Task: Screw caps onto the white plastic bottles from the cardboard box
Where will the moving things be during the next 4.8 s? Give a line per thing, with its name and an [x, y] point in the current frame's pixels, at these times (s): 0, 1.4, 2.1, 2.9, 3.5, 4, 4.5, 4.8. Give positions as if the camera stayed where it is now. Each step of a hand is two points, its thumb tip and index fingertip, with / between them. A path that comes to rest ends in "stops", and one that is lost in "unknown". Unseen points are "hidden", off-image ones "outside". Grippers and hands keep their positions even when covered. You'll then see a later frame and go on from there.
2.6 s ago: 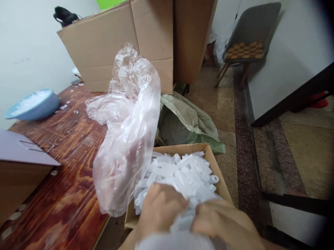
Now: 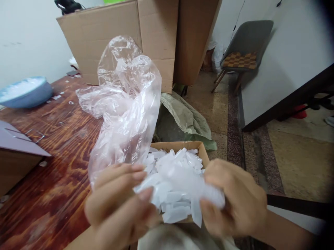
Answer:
white plastic bottle: hidden [178, 174] [184, 181] [192, 186] hidden hidden hidden hidden
white plastic bottle: hidden hidden hidden hidden hidden [175, 162] [186, 181] [186, 186]
left hand: [155, 183]/[156, 183] [171, 171]/[177, 168] [186, 171]/[173, 184] [184, 191]/[184, 185] [165, 164]/[171, 156] [172, 161]/[172, 160] [175, 161]/[168, 184] [173, 160]/[169, 184]
right hand: [191, 181]/[196, 177] [194, 176]/[192, 173] [209, 192]/[197, 181] [198, 182]/[196, 181] [185, 180]/[181, 180] [190, 167]/[189, 162] [202, 182]/[194, 177] [203, 203]/[194, 172]

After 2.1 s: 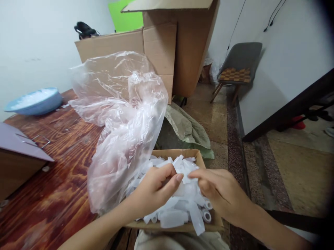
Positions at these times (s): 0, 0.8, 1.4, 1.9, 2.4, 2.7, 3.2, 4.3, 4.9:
white plastic bottle: hidden hidden hidden [171, 168] [181, 184] [180, 189] [184, 180] hidden hidden
white plastic bottle: hidden hidden hidden hidden hidden hidden hidden [175, 177] [174, 201]
left hand: [181, 175]/[169, 188] [175, 190]/[177, 185] [163, 172]/[170, 164] [168, 166]/[169, 166] [171, 165]/[165, 187] [169, 164]/[165, 188] [172, 177]/[175, 165] [174, 180]/[181, 177] [180, 183]/[170, 207]
right hand: [199, 194]/[191, 186] [189, 184]/[190, 185] [182, 188]/[178, 188] [185, 173]/[185, 168] [194, 186]/[188, 181] [195, 207]/[189, 177] unknown

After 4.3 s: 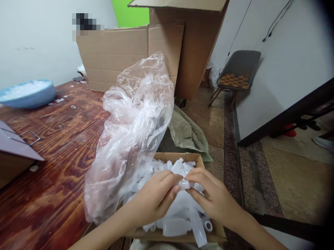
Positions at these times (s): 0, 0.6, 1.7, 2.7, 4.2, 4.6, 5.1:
white plastic bottle: [178, 184] [179, 212] [187, 239] hidden hidden hidden hidden
white plastic bottle: hidden hidden hidden hidden [189, 218] [175, 144] hidden
left hand: [177, 187]/[184, 184] [185, 192]/[174, 218] [176, 225]/[178, 217] [175, 199]/[174, 198] [186, 202]/[176, 224] [165, 200]/[171, 192] [178, 206]/[175, 204]
right hand: [191, 186]/[187, 182] [202, 226]/[190, 222] [193, 232]/[192, 229] [197, 183]/[196, 185] [198, 231]/[192, 218] [179, 157]/[182, 146] [188, 177]/[185, 177]

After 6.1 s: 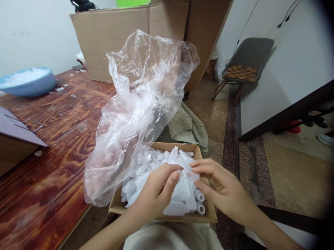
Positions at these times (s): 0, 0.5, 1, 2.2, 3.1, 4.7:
white plastic bottle: [183, 176] [171, 200] [175, 218] hidden hidden hidden
white plastic bottle: hidden hidden hidden hidden [163, 167] [169, 193]
left hand: [178, 173]/[183, 175] [181, 179]/[184, 192] [169, 191]/[183, 183] [151, 178]/[154, 176] [156, 158]/[151, 165] [166, 165]/[163, 187]
right hand: [193, 183]/[190, 176] [190, 215]/[178, 212] outside/[184, 205] [182, 163]/[180, 162] [175, 172]/[169, 165] [188, 228]/[181, 185]

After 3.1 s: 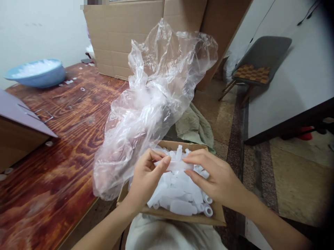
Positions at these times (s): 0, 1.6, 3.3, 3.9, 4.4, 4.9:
green woven sack: [192, 126] [192, 126] [202, 129] [204, 126] [203, 135] [201, 134]
white plastic bottle: [175, 166] [181, 193] hidden hidden hidden hidden
left hand: [168, 156]/[161, 163] [179, 165]/[174, 186] unknown
right hand: [188, 172]/[182, 165] [203, 230]/[193, 186] [226, 125]/[229, 123] [187, 140]/[186, 136] [203, 168]/[201, 165] [179, 166]/[179, 153]

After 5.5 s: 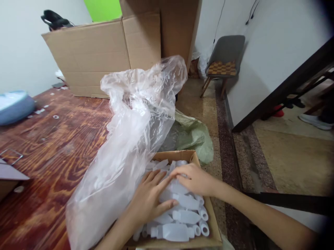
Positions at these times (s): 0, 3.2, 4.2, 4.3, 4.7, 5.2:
white plastic bottle: hidden hidden [136, 200] [142, 201] [159, 207] [167, 217]
left hand: [176, 205]/[173, 177] [174, 206]/[177, 191] [144, 197]/[145, 184] [143, 196]/[146, 190] [156, 199]/[161, 195] [158, 207]/[169, 188]
right hand: [178, 175]/[169, 177] [177, 182]/[168, 171] [169, 185]/[167, 180] [168, 188]/[166, 182] [170, 216]/[160, 204] [186, 215]/[169, 204]

